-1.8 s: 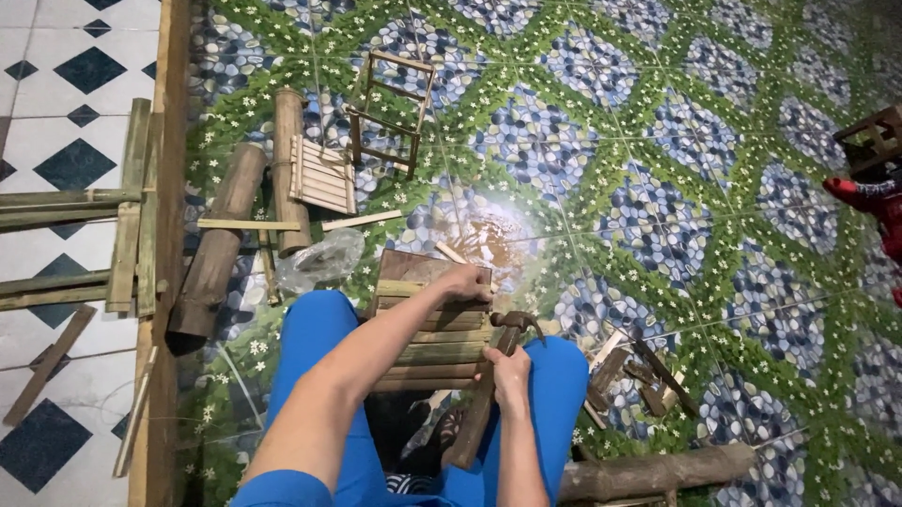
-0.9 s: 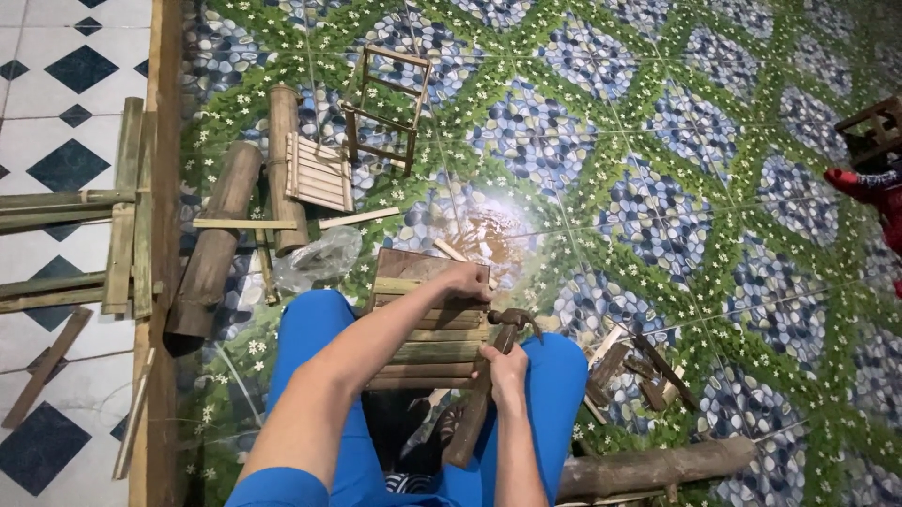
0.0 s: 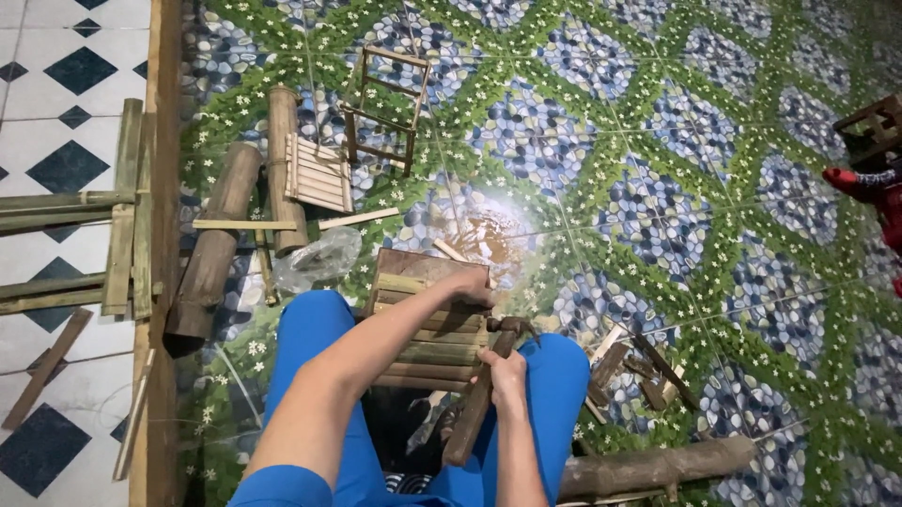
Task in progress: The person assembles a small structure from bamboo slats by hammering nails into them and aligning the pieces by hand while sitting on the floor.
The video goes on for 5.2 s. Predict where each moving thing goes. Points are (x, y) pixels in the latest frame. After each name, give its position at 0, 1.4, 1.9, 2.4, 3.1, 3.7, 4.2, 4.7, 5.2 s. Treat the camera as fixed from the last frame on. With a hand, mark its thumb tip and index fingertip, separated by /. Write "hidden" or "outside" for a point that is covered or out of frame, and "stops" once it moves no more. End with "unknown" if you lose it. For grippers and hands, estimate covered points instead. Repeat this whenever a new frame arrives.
claw hammer with wooden handle: (488, 380) (499, 363) (502, 354) (502, 350) (496, 370) (509, 372) (504, 376) stops
left hand: (490, 303)/(488, 297) (410, 296)/(386, 287) (411, 301)/(385, 297) (410, 300)/(385, 298) (408, 301)/(384, 299) (407, 306)/(388, 301) (406, 313)/(393, 307) (397, 310)/(387, 300) (398, 310)/(386, 293)
right hand: (475, 348)/(481, 345) (491, 337)/(495, 337) (499, 320)/(504, 314) (493, 316)/(508, 307) (494, 331)/(506, 326) (512, 343)/(514, 338) (495, 342)/(502, 340) stops

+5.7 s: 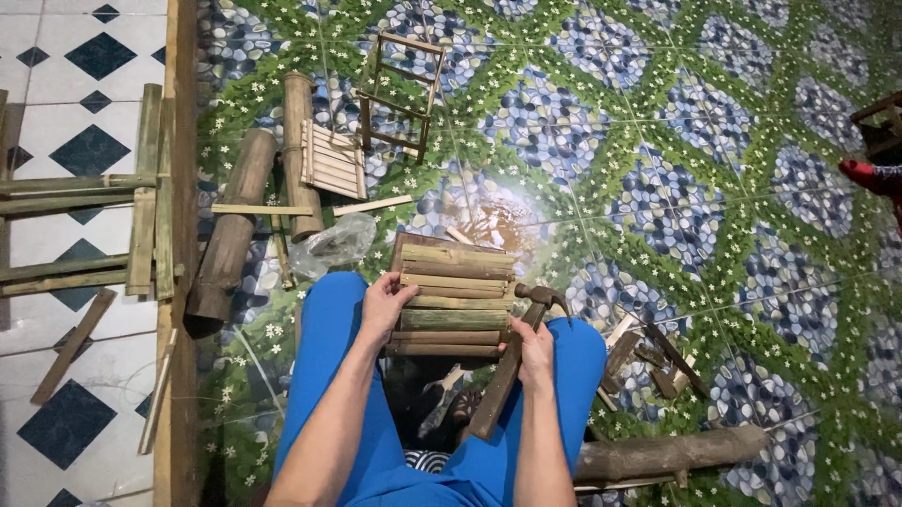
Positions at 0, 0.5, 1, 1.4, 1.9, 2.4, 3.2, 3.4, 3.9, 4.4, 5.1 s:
left hand: (414, 290)/(402, 274) (414, 288)/(403, 273) (417, 288)/(405, 274) (416, 288)/(405, 275) (416, 290)/(405, 280) (416, 291)/(406, 281) (417, 291)/(406, 281) (417, 289)/(406, 279) (421, 293)/(401, 280) (414, 310)/(397, 299) (416, 328)/(398, 328)

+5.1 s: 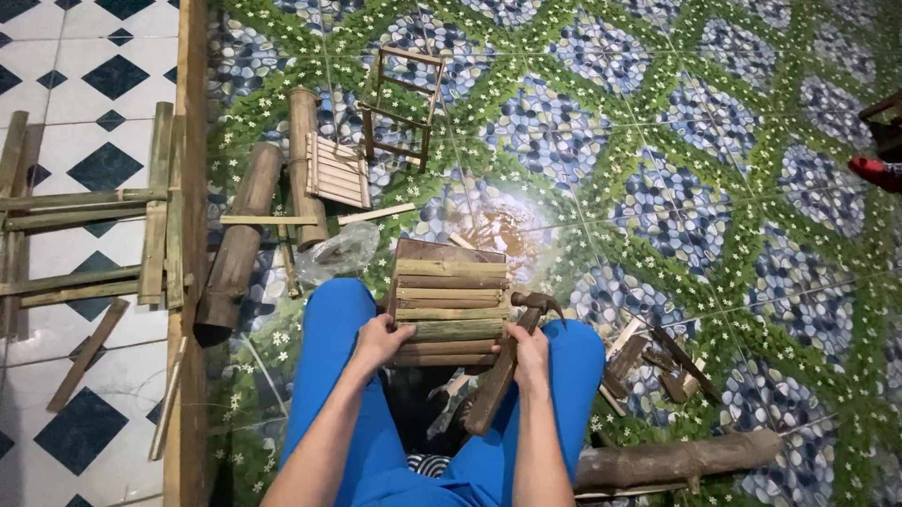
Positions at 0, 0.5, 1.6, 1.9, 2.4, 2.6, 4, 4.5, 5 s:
left hand: (416, 332)/(399, 333) (412, 337)/(400, 343) (411, 330)/(408, 322) (414, 328)/(410, 318) (411, 333)/(402, 311) (408, 326)/(406, 309) (409, 325)/(409, 305) (409, 313)/(402, 298) (409, 309)/(394, 297)
right hand: (506, 323)/(511, 322) (512, 324)/(518, 322) (513, 321)/(519, 322) (510, 321)/(517, 322) (512, 320)/(519, 321) (511, 320)/(518, 321) (513, 316)/(521, 301) (518, 316)/(518, 304) (512, 311)/(511, 300)

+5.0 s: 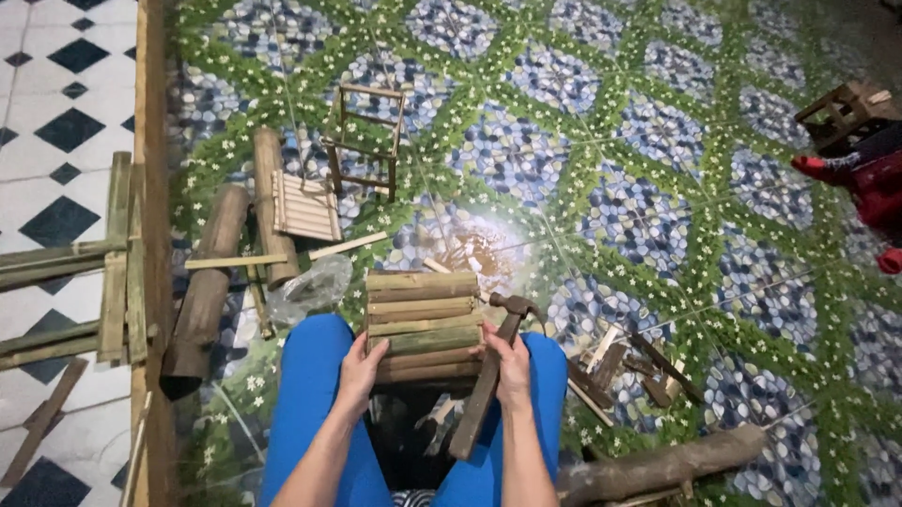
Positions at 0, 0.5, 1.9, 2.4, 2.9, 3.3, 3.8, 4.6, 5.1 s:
claw hammer with wooden handle: (492, 368) (496, 369) (524, 417) (510, 420) (485, 371) (460, 365) (458, 407) stops
green and brown bamboo slat panel: (424, 327) (427, 324) (428, 330) (429, 327) (357, 287) (319, 282) (362, 338) (426, 355) (388, 354)
left hand: (385, 342)/(370, 331) (389, 338)/(372, 330) (379, 354)/(379, 349) (388, 351)/(380, 345) (313, 333)/(303, 327) (270, 333)/(262, 322) (297, 322)/(303, 303) (396, 328)/(400, 322) (344, 338)/(349, 333)
right hand: (488, 334)/(486, 322) (491, 338)/(490, 329) (510, 376)/(509, 387) (494, 380)/(494, 387) (468, 342)/(484, 327) (435, 334)/(455, 321) (383, 294)/(385, 289) (466, 318)/(463, 308) (464, 339)/(453, 349)

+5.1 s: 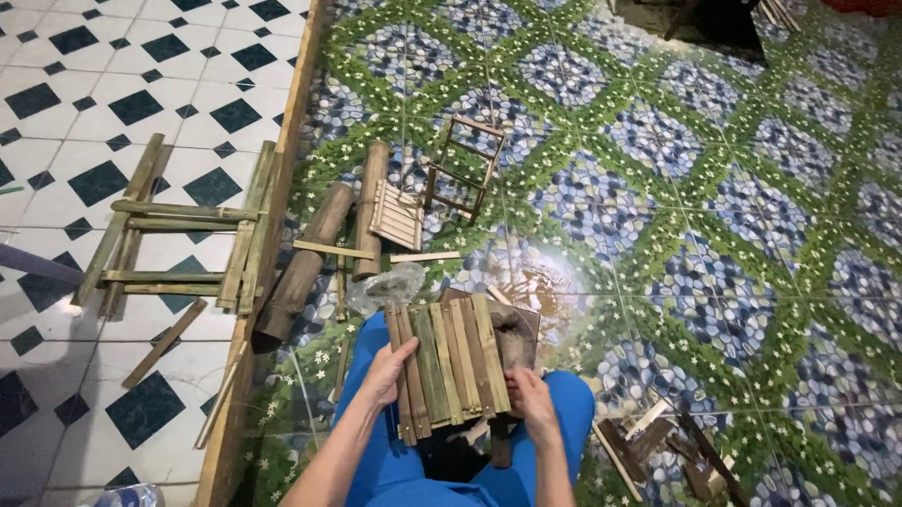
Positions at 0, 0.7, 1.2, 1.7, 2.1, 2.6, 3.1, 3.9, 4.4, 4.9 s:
claw hammer with wooden handle: (502, 422) (502, 422) (502, 422) (502, 422) (502, 422) (510, 397) (535, 386) (493, 373) stops
green and brown bamboo slat panel: (447, 363) (461, 390) (464, 389) (465, 390) (448, 367) (415, 360) (439, 361) (468, 366) stops
left hand: (415, 339)/(418, 335) (443, 354)/(443, 350) (451, 356)/(451, 354) (449, 354)/(447, 353) (427, 339)/(420, 339) (389, 333)/(384, 331) (415, 336)/(415, 334) (449, 346)/(444, 348) (458, 369)/(445, 369) (458, 373)/(444, 376)
right hand: (516, 370)/(504, 376) (517, 347)/(516, 353) (518, 348)/(523, 359) (507, 355)/(515, 365) (506, 378)/(507, 378) (487, 380)/(513, 371) (527, 386)/(530, 386) (485, 384)/(506, 369) stops

